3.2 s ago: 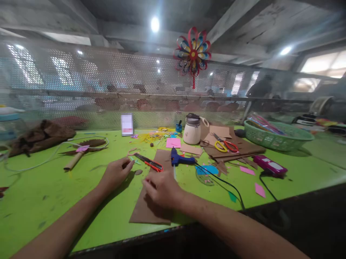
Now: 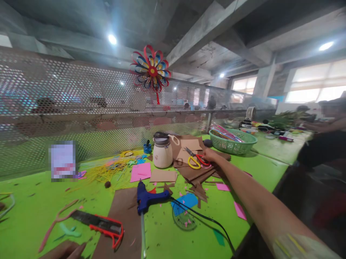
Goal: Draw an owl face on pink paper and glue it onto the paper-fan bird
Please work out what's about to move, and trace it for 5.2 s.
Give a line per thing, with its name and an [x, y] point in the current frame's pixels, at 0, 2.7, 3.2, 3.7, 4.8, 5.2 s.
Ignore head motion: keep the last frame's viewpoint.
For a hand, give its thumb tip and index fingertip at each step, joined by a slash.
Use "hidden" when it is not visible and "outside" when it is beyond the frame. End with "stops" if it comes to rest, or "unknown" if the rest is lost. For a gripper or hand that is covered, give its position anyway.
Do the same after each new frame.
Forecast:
long brown paper sheet: hidden [203, 141] [211, 127] [172, 156] outside outside
right hand: [201, 157]/[202, 155] [202, 139]/[203, 137] [209, 124]/[211, 122] [176, 132]/[179, 140] unknown

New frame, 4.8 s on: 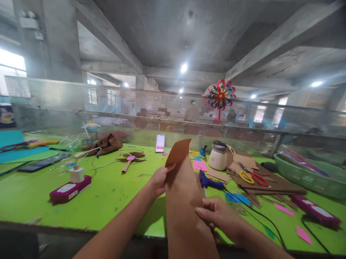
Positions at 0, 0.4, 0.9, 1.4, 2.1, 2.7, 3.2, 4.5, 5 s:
long brown paper sheet: [185, 205] [187, 217] [183, 225] [189, 230] [192, 215] [192, 214] [191, 207] [189, 202] [190, 207]
left hand: [178, 164]/[181, 165] [177, 162]/[182, 163] [180, 171]/[185, 170] [187, 190]/[191, 190] [190, 178]/[193, 176] [188, 182]/[190, 182] [192, 182]/[193, 183] [186, 176]/[187, 179] [184, 175]/[185, 175]
right hand: [194, 209]/[198, 220] [197, 235]/[208, 247] [218, 188]/[221, 200] [202, 178]/[207, 188] [202, 171]/[204, 177] [207, 171]/[205, 180] [200, 175]/[202, 185] unknown

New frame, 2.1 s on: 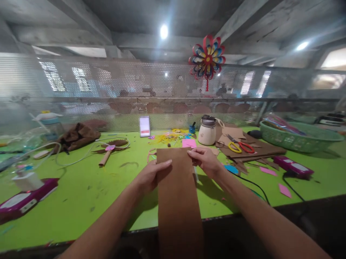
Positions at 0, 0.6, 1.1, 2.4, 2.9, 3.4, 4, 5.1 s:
long brown paper sheet: [178, 201] [179, 200] [177, 192] [175, 188] [175, 194] [174, 200] [172, 192] [168, 194]
red and yellow scissors: [238, 145] [238, 145] [238, 145] hidden hidden hidden [197, 182] [197, 187]
left hand: [174, 162]/[178, 159] [173, 166]/[176, 165] [177, 166]/[179, 166] [170, 161]/[172, 163] [167, 160]/[170, 160] [167, 158]/[170, 157] [168, 158]/[173, 155] [164, 159]/[169, 158]
right hand: [188, 152]/[191, 158] [193, 152]/[192, 161] [186, 157]/[189, 166] unknown

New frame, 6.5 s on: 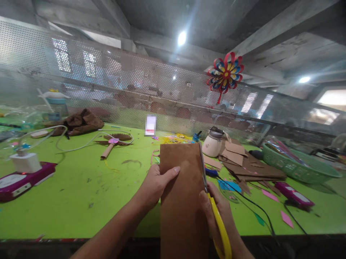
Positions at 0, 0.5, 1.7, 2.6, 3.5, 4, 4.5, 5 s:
long brown paper sheet: [183, 205] [183, 205] [181, 208] [181, 215] [183, 221] [188, 239] [189, 230] [193, 219]
red and yellow scissors: [210, 198] [209, 197] [254, 170] [247, 166] stops
left hand: [184, 169]/[186, 168] [184, 169]/[186, 168] [187, 173]/[184, 174] [191, 185]/[188, 187] [180, 172]/[177, 174] [181, 191]/[178, 194] [186, 182]/[182, 184] [193, 181]/[194, 179]
right hand: [199, 192]/[194, 184] [197, 192]/[195, 187] [249, 166]/[251, 164] [244, 151]/[246, 150] [189, 172]/[185, 173] [189, 191]/[190, 194] [188, 184]/[190, 185] [192, 180]/[192, 180]

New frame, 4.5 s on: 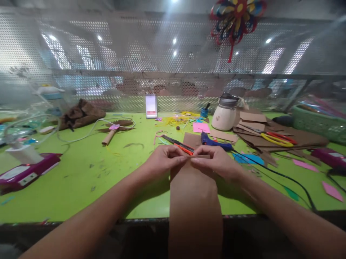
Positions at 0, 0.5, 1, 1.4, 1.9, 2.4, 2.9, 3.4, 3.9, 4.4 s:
long brown paper sheet: [195, 209] [198, 198] [199, 195] [199, 196] [201, 197] [201, 195] [201, 195] [201, 196] [199, 195] [200, 205]
left hand: [189, 159]/[185, 162] [196, 157]/[199, 155] [194, 155]/[196, 149] [193, 155]/[197, 151] [190, 158]/[196, 153] [187, 157]/[192, 153] [186, 158]/[192, 153] [185, 158]/[190, 157] [185, 158]/[191, 148] [195, 160]/[188, 177]
right hand: [191, 161]/[195, 162] [195, 156]/[196, 156] [196, 155]/[195, 150] [198, 155]/[200, 152] [202, 155]/[203, 151] [204, 154]/[203, 150] [206, 155]/[206, 152] [211, 155]/[212, 153] [211, 156]/[210, 156] [204, 162]/[201, 166]

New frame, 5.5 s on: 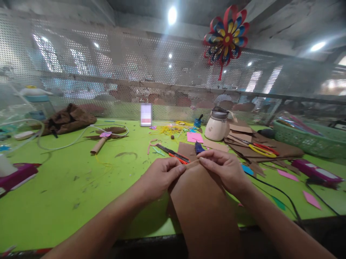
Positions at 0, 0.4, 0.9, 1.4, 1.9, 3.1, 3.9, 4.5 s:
long brown paper sheet: [203, 212] [199, 212] [194, 217] [197, 211] [198, 209] [191, 208] [161, 213] [173, 213]
left hand: [190, 166]/[180, 179] [188, 165]/[178, 175] [188, 171]/[180, 172] [191, 170]/[185, 165] unknown
right hand: [200, 161]/[197, 159] [201, 159]/[196, 151] [194, 170]/[192, 162] [194, 168]/[193, 167] [196, 166]/[196, 162] [196, 162]/[196, 164] [195, 167]/[200, 177] [197, 159]/[201, 167]

